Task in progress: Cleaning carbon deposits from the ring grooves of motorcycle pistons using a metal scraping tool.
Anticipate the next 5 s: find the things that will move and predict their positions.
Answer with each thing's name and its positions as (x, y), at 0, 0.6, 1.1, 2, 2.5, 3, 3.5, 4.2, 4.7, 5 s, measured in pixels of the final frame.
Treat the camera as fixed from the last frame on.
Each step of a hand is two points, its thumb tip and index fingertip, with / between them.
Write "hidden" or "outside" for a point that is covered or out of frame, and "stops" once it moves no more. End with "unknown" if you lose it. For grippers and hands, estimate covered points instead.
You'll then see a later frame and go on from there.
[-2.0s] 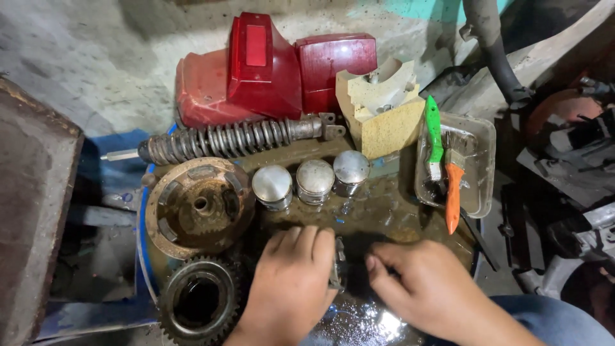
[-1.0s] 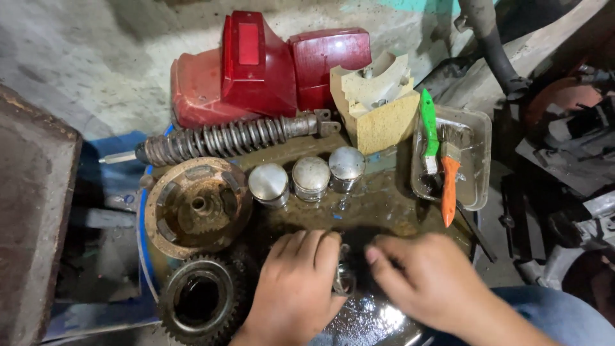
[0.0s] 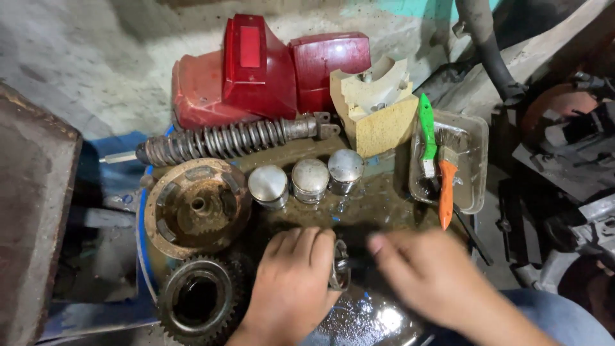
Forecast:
dirty metal piston: (338, 265) (326, 254) (338, 261) (332, 261) (334, 258) (325, 252) (331, 254) (326, 254) (335, 265) (338, 268)
left hand: (331, 273)/(328, 243) (313, 261)/(315, 232) (317, 279)/(324, 244) (321, 275)/(318, 242) (315, 270)/(321, 240) (321, 280)/(313, 232) (321, 264)/(317, 228) (316, 263)/(314, 230) (319, 283)/(322, 250) (323, 285)/(327, 246)
right hand: (372, 245)/(395, 272) (384, 229)/(388, 260) (365, 250)/(385, 284) (393, 223)/(391, 261) (356, 255)/(365, 282) (376, 240)/(381, 268) (371, 247)/(375, 275) (385, 235)/(392, 272) (367, 256)/(373, 281) (361, 254)/(380, 284)

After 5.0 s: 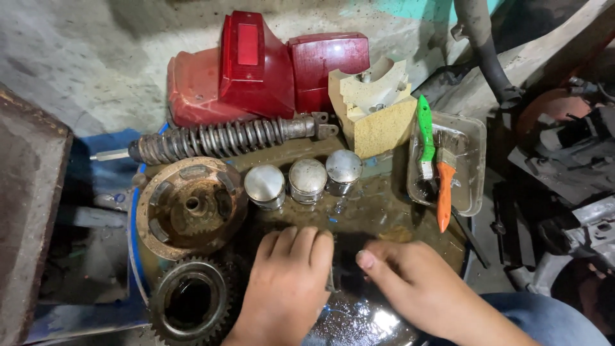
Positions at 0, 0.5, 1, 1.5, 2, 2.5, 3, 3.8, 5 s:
dirty metal piston: (333, 271) (328, 262) (339, 274) (327, 261) (324, 257) (332, 262) (324, 256) (335, 262) (328, 265)
thin metal scraping blade: (350, 270) (364, 260) (354, 269) (350, 265) (364, 255) (349, 266) (362, 255) (355, 263) (350, 265)
left hand: (318, 288)/(322, 248) (317, 284)/(318, 236) (321, 252)/(328, 242) (312, 274)/(317, 235) (314, 248)/(312, 229) (314, 258)/(321, 237) (313, 257)/(312, 229) (317, 255)/(324, 240) (310, 266)/(318, 236)
right hand: (357, 257)/(376, 287) (392, 234)/(393, 266) (364, 249)/(377, 279) (364, 251)/(373, 278) (395, 228)/(385, 255) (359, 252)/(379, 283) (395, 229)/(385, 254) (380, 255)/(378, 269) (376, 264)/(368, 270)

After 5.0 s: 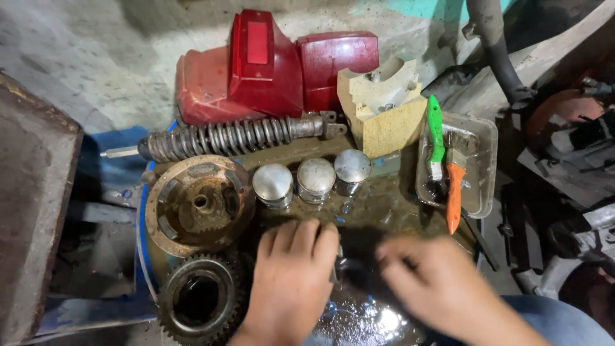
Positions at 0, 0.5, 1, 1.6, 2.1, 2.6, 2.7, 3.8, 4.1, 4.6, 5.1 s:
dirty metal piston: (337, 263) (343, 269) (346, 274) (343, 261) (340, 266) (347, 271) (344, 272) (343, 270) (346, 271) (336, 256) (342, 255)
thin metal scraping blade: (358, 264) (371, 258) (362, 269) (364, 259) (362, 260) (374, 256) (359, 267) (360, 268) (362, 265) (362, 255) (365, 256)
left hand: (319, 264)/(327, 234) (323, 250)/(334, 233) (333, 255)/(336, 242) (328, 249)/(333, 233) (327, 249)/(332, 233) (335, 250)/(339, 235) (332, 246)/(335, 237) (332, 255)/(335, 240) (334, 250)/(336, 236) (323, 273)/(327, 232) (323, 251)/(331, 230)
right hand: (385, 264)/(377, 270) (401, 234)/(420, 271) (370, 260)/(393, 284) (383, 240)/(396, 266) (377, 243)/(396, 273) (392, 228)/(394, 260) (372, 253)/(386, 275) (370, 255)/(394, 278) (375, 253)/(392, 278) (389, 238)/(415, 266) (387, 239)/(408, 267)

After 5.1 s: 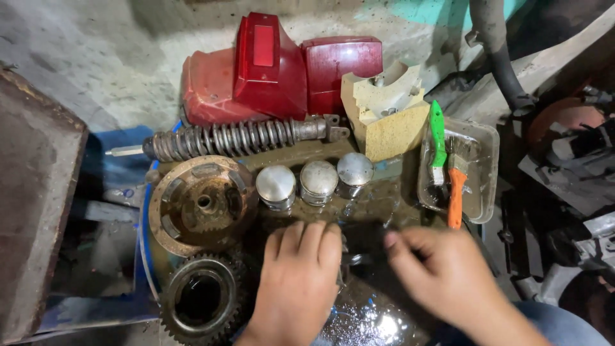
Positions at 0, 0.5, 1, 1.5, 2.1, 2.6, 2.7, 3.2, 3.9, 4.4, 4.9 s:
dirty metal piston: (343, 258) (339, 262) (330, 252) (345, 273) (335, 261) (343, 271) (335, 266) (345, 265) (336, 261) (340, 269) (334, 262)
left hand: (324, 253)/(332, 232) (321, 259)/(327, 238) (319, 258)/(320, 221) (336, 247)/(338, 237) (319, 247)/(325, 230) (329, 244)/(332, 251) (317, 249)/(325, 238) (329, 250)/(336, 237) (320, 261)/(327, 237) (327, 244)/(331, 238) (316, 260)/(325, 232)
right hand: (388, 241)/(408, 270) (368, 259)/(384, 281) (389, 239)/(414, 265) (366, 261)/(382, 283) (384, 240)/(413, 269) (357, 266)/(379, 279) (376, 248)/(403, 274) (379, 243)/(401, 267) (382, 234)/(414, 260) (356, 267)/(377, 281) (373, 242)/(401, 272)

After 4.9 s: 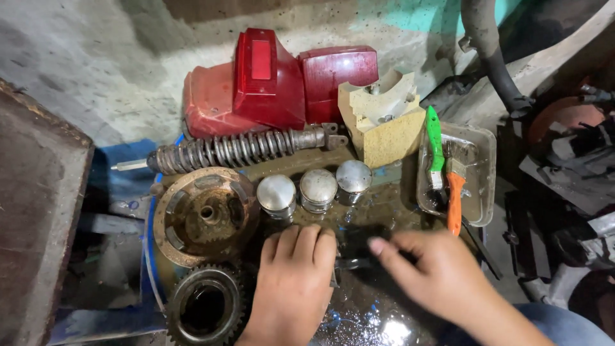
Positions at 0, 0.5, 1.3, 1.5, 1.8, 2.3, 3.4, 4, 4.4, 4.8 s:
dirty metal piston: (335, 268) (343, 271) (343, 276) (338, 268) (337, 269) (346, 280) stops
thin metal scraping blade: (357, 262) (360, 266) (360, 273) (368, 262) (369, 260) (362, 274) (353, 273) (356, 273) (354, 274) (359, 273)
left hand: (318, 267)/(325, 239) (321, 259)/(331, 246) (328, 255)/(332, 246) (315, 260)/(327, 240) (316, 250)/(327, 237) (338, 253)/(338, 245) (327, 268)/(332, 250) (327, 272)/(336, 243) (330, 264)/(339, 243) (335, 297)/(346, 244)
right hand: (373, 248)/(402, 276) (373, 250)/(393, 274) (371, 253)/(378, 278) (390, 230)/(385, 260) (395, 228)/(394, 262) (366, 257)/(387, 285) (359, 265)/(389, 284) (365, 259)/(394, 282) (360, 266)/(385, 281) (365, 265)/(390, 280)

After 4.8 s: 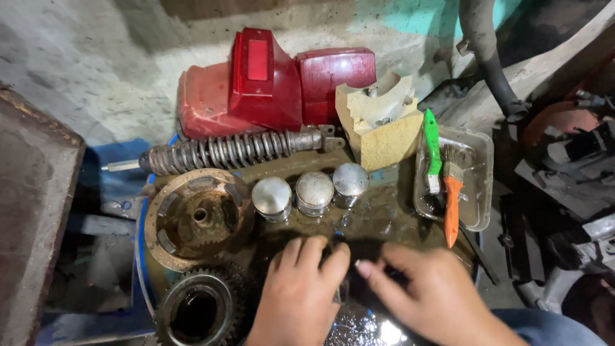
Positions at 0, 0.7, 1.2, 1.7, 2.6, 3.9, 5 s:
thin metal scraping blade: (356, 277) (355, 275) (370, 268) (352, 277) (373, 266) (352, 278) (350, 279)
left hand: (331, 301)/(342, 247) (324, 299)/(335, 240) (329, 299)/(340, 246) (329, 301)/(337, 243) (336, 298)/(338, 243) (329, 284)/(335, 248) (326, 304)/(332, 248)
right hand: (362, 269)/(387, 284) (368, 269)/(381, 286) (400, 242)/(417, 270) (362, 272)/(381, 289) (394, 239)/(420, 272) (361, 271)/(386, 290) (359, 274)/(381, 290)

